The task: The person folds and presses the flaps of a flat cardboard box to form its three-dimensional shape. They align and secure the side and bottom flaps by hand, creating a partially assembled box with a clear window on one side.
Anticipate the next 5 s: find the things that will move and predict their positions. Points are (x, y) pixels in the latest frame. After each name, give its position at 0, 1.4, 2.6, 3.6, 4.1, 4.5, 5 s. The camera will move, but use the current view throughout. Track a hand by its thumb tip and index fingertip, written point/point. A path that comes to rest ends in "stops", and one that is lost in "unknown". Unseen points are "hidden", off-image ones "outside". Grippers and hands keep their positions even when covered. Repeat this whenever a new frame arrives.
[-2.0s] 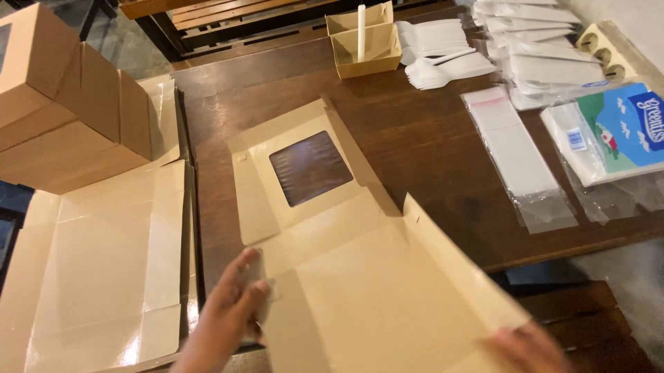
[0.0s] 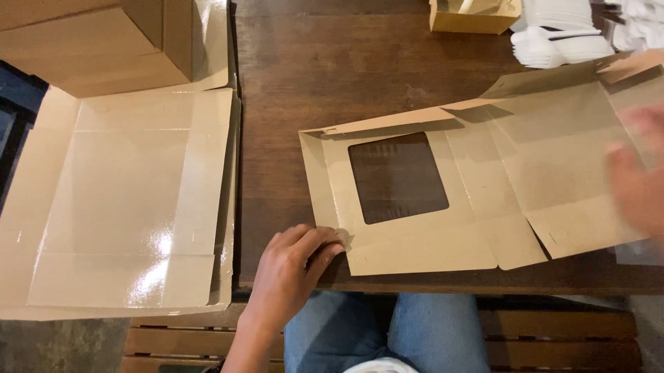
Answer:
flat cardboard box with clear window: (498, 174) (462, 175) (478, 166) (479, 163) (464, 164) (473, 166) (472, 164)
left hand: (338, 244)/(338, 235) (305, 235)/(321, 224) (333, 236)/(327, 222) (318, 236)/(318, 217) (305, 235)/(319, 216) (305, 236)/(320, 218) (334, 239)/(320, 217)
right hand: (564, 163)/(563, 144) (317, 275)/(312, 253) (355, 257)/(346, 243) (352, 258)/(345, 245) (327, 271)/(315, 244) (326, 271)/(320, 245) (341, 266)/(338, 248)

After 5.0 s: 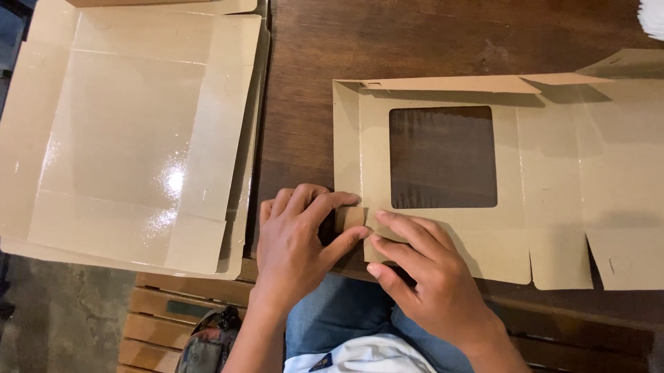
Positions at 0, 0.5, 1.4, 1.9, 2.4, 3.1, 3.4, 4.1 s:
flat cardboard box with clear window: (573, 171) (562, 168) (576, 169) (567, 165) (587, 173) (600, 178) (596, 175) (558, 168)
left hand: (366, 229)/(353, 199) (374, 224)/(347, 202) (340, 223)/(353, 198) (336, 217)/(356, 197) (345, 213)/(357, 200) (345, 216)/(357, 201) (344, 215)/(356, 202) (335, 211)/(346, 197)
right hand: (372, 264)/(370, 240) (374, 257)/(370, 242) (364, 263)/(362, 233) (349, 268)/(342, 233) (351, 269)/(345, 234) (364, 265)/(362, 239) (363, 262)/(360, 238) (350, 262)/(341, 233)

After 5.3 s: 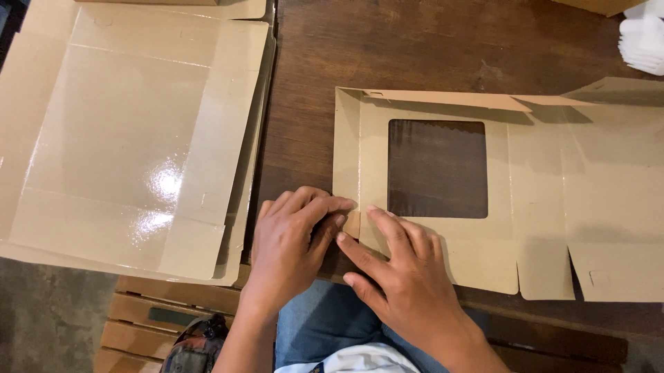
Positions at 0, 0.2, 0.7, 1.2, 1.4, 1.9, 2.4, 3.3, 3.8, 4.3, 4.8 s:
left hand: (337, 214)/(351, 207) (336, 214)/(351, 207) (357, 225)/(350, 204) (333, 231)/(363, 218) (358, 262)/(367, 232) (373, 223)/(358, 226) (372, 220)/(375, 219) (380, 230)/(372, 209) (388, 230)/(370, 210) (366, 216)/(372, 210) (362, 214)/(371, 209)
right hand: (346, 274)/(340, 238) (341, 279)/(338, 236) (360, 273)/(361, 240) (452, 287)/(455, 256) (471, 286)/(467, 254) (481, 232)/(509, 189) (478, 226)/(477, 212) (487, 236)/(493, 218) (452, 239)/(473, 213) (383, 240)/(405, 214) (370, 260)/(369, 233)

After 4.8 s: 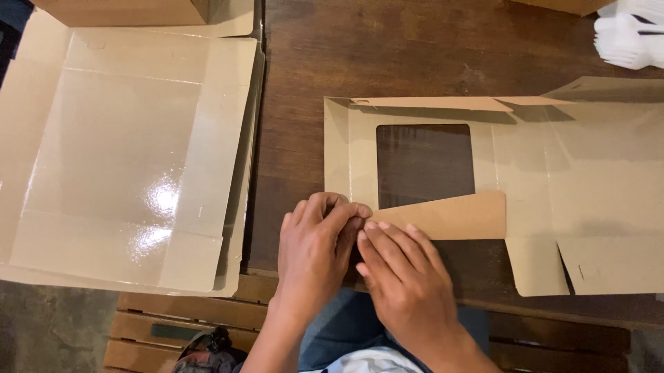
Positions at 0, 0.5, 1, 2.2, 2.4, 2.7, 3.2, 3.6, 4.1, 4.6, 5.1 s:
flat cardboard box with clear window: (543, 181) (550, 183) (552, 181) (554, 182) stops
left hand: (356, 218)/(365, 213) (356, 218)/(367, 214) (491, 276)/(479, 219) (363, 262)/(364, 220) (361, 266)/(362, 220) (361, 261)/(364, 220) (361, 261)/(364, 218) (403, 269)/(395, 224) (493, 274)/(489, 230) (420, 277)/(414, 232) (368, 261)/(376, 236)
right hand: (366, 263)/(364, 237) (477, 254)/(473, 234) (511, 262)/(491, 229) (373, 279)/(385, 235) (348, 285)/(363, 240) (392, 278)/(398, 239) (483, 264)/(489, 235) (492, 262)/(493, 232) (508, 257)/(495, 233) (507, 258)/(496, 234) (502, 255)/(494, 235)

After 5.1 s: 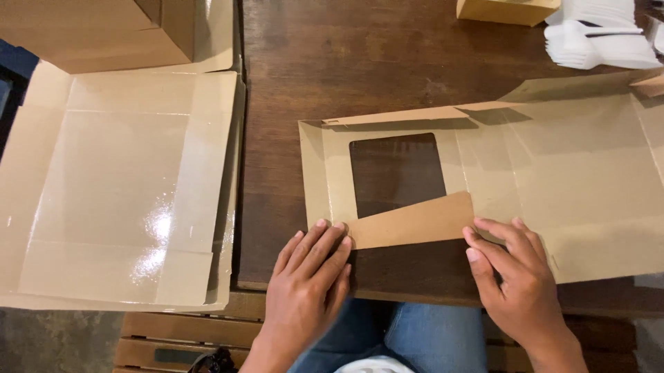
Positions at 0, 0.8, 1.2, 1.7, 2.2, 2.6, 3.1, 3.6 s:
left hand: (345, 266)/(352, 243) (331, 262)/(345, 239) (341, 262)/(347, 238) (341, 260)/(348, 240) (341, 263)/(349, 239) (418, 275)/(411, 234) (479, 270)/(472, 233) (387, 273)/(383, 233)
right hand: (473, 253)/(465, 235) (339, 275)/(341, 254) (361, 271)/(359, 248) (453, 261)/(445, 243) (486, 254)/(478, 239) (486, 253)/(478, 241) (496, 263)/(481, 236) (488, 260)/(478, 238)

